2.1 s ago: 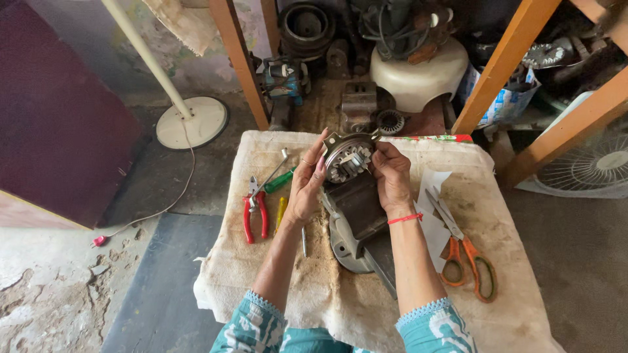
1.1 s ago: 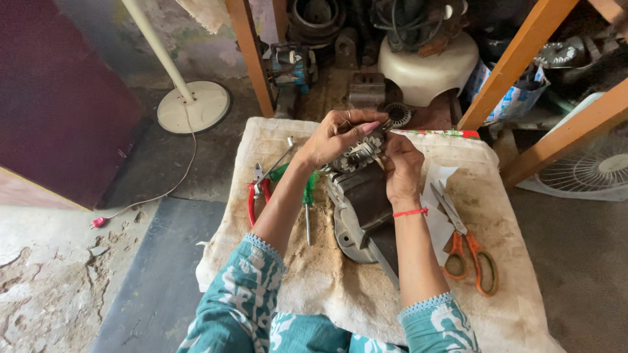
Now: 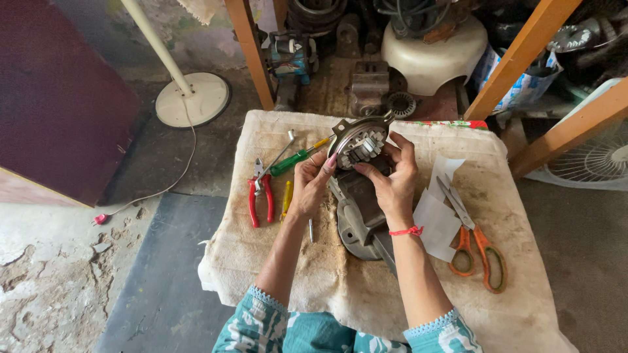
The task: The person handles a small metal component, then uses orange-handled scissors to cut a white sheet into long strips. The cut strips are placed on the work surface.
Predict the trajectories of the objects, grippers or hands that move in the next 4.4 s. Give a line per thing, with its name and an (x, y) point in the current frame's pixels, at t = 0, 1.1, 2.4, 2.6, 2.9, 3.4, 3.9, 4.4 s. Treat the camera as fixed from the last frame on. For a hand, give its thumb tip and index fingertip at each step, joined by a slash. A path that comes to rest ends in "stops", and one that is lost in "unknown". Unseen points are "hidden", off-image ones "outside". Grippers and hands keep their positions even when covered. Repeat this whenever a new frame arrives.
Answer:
left hand: (335, 160)/(342, 156) (353, 171)/(344, 153) (365, 180)/(355, 147) (361, 177)/(351, 147) (361, 174)/(354, 147) (355, 173)/(355, 154) (362, 171)/(356, 149) (365, 175)/(342, 133)
right hand: (355, 166)/(390, 133) (362, 164)/(381, 138) (371, 165)/(393, 138) (376, 161)/(394, 135) (374, 158)/(385, 130) (371, 155)/(379, 134) (366, 160)/(376, 132) (366, 165)/(374, 138)

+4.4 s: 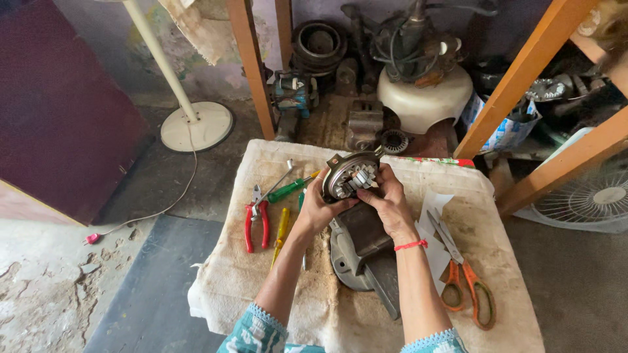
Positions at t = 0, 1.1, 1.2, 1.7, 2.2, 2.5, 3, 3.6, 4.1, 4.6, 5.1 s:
left hand: (355, 202)/(335, 162) (370, 150)/(368, 149) (370, 150)/(369, 149) (373, 150)/(370, 151) (373, 150)/(368, 149) (375, 149)/(370, 148) (375, 149)/(369, 149) (375, 149)/(373, 145) (373, 149)/(372, 146) (374, 149)/(370, 152) (372, 133)/(384, 146)
right hand: (356, 193)/(364, 168) (370, 182)/(372, 163) (370, 181)/(372, 165) (369, 183)/(371, 169) (372, 179)/(372, 165) (372, 179)/(371, 167) (372, 179)/(373, 166) (381, 165)/(384, 144) (376, 165)/(382, 149) (374, 165)/(382, 138) (368, 169)/(375, 138)

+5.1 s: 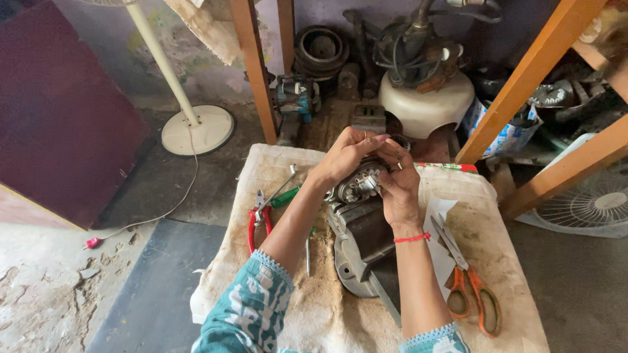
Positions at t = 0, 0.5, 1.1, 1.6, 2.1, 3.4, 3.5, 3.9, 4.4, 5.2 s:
left hand: (383, 137)/(395, 150) (369, 132)/(388, 142) (368, 130)/(384, 143) (374, 128)/(393, 146) (373, 128)/(394, 147) (372, 128)/(392, 147) (372, 130)/(393, 149) (368, 128)/(389, 146) (368, 129)/(388, 136) (374, 135)/(391, 147)
right hand: (380, 174)/(387, 141) (367, 175)/(390, 145) (362, 181)/(389, 144) (354, 191)/(393, 141) (352, 198)/(397, 138) (351, 204)/(398, 137) (350, 204)/(398, 139) (357, 208)/(399, 144) (362, 202)/(384, 152) (380, 190)/(381, 192)

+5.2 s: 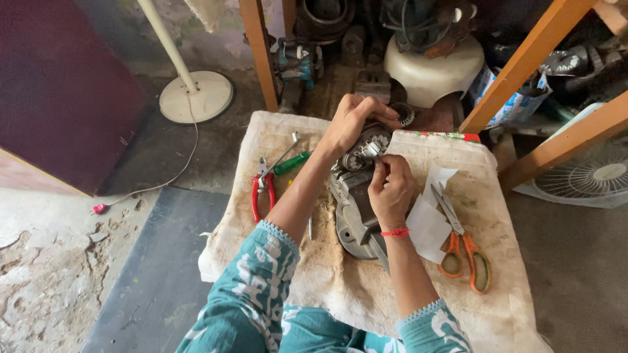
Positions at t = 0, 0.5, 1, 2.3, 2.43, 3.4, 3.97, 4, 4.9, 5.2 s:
wide notched white sheet: (428, 227) (428, 227) (428, 227) (422, 232) (434, 194) (430, 181) (396, 188) (396, 189) (386, 201) (407, 186)
long tapered white sheet: (437, 181) (437, 181) (437, 181) (437, 181) (437, 181) (437, 181) (437, 181) (437, 181) (432, 198) (432, 195)
left hand: (376, 103)/(392, 116) (377, 104)/(394, 115) (352, 114)/(363, 96) (362, 234)/(359, 223) (372, 236)/(360, 215) (383, 202)/(387, 204) (360, 216)/(360, 211) (360, 217)/(360, 213) (360, 231)/(355, 219) (391, 220)/(394, 201)
right hand: (379, 159)/(380, 160) (432, 159)/(436, 153) (402, 222)/(418, 188) (413, 220)/(420, 210) (436, 198)/(445, 195) (450, 178)/(459, 180) (424, 201)/(426, 190) (419, 203)/(423, 190) (420, 230)/(442, 219) (415, 225)/(436, 221)

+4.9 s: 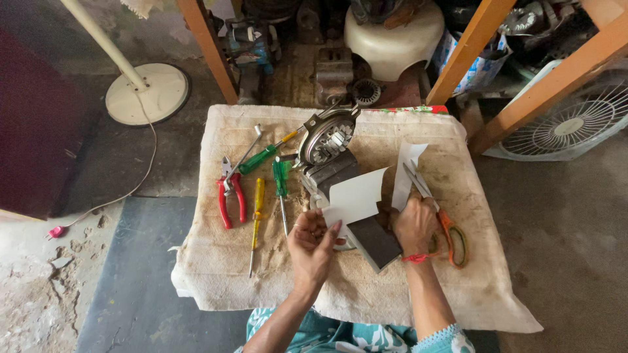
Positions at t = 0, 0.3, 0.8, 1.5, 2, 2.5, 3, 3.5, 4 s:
orange-handled scissors: (435, 208) (435, 208) (435, 208) (435, 208) (435, 208) (435, 208) (423, 224) (448, 232) (411, 247)
wide notched white sheet: (354, 197) (374, 181) (396, 173) (367, 171) (367, 171) (367, 171) (367, 171) hidden hidden
long tapered white sheet: (404, 176) (404, 174) (410, 164) (396, 213) (387, 171) (376, 171) (372, 188) (382, 168) (381, 178)
left hand: (335, 222)/(329, 211) (365, 208)/(365, 189) (389, 192)/(387, 168) (394, 196)/(394, 196) (387, 209)/(383, 194) (378, 205)/(371, 210) (383, 208)/(355, 167) (375, 189)/(380, 177) (385, 191)/(379, 184)
right hand: (395, 210)/(415, 197) (390, 205)/(410, 199) (406, 193)/(414, 193) (399, 213)/(389, 212) (390, 221)/(386, 226) (432, 244)/(447, 223) (434, 246)/(450, 226) (435, 254)/(446, 239) (398, 272)/(399, 255)

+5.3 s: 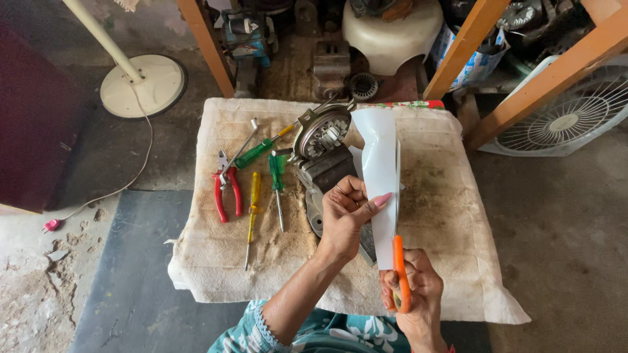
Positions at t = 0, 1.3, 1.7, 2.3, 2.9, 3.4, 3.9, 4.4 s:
orange-handled scissors: (397, 238) (388, 246) (383, 249) (381, 248) (383, 252) (370, 239) (367, 228) (371, 218)
long tapered white sheet: (380, 183) (373, 194) (374, 191) (371, 200) (373, 210) (363, 209) (367, 209) (366, 203)
left hand: (385, 199)/(373, 194) (377, 186)/(368, 192) (372, 171)/(368, 170) (376, 181)/(361, 189) (368, 173)/(371, 173) (365, 172)/(354, 164) (370, 172)/(356, 169) (373, 167)/(357, 166)
right hand: (391, 276)/(392, 261) (388, 275)/(392, 259) (388, 272)/(389, 257) (404, 267)/(388, 258) (383, 281)/(387, 262) (376, 268)/(381, 248) (374, 267)/(382, 251) (368, 266)/(382, 246)

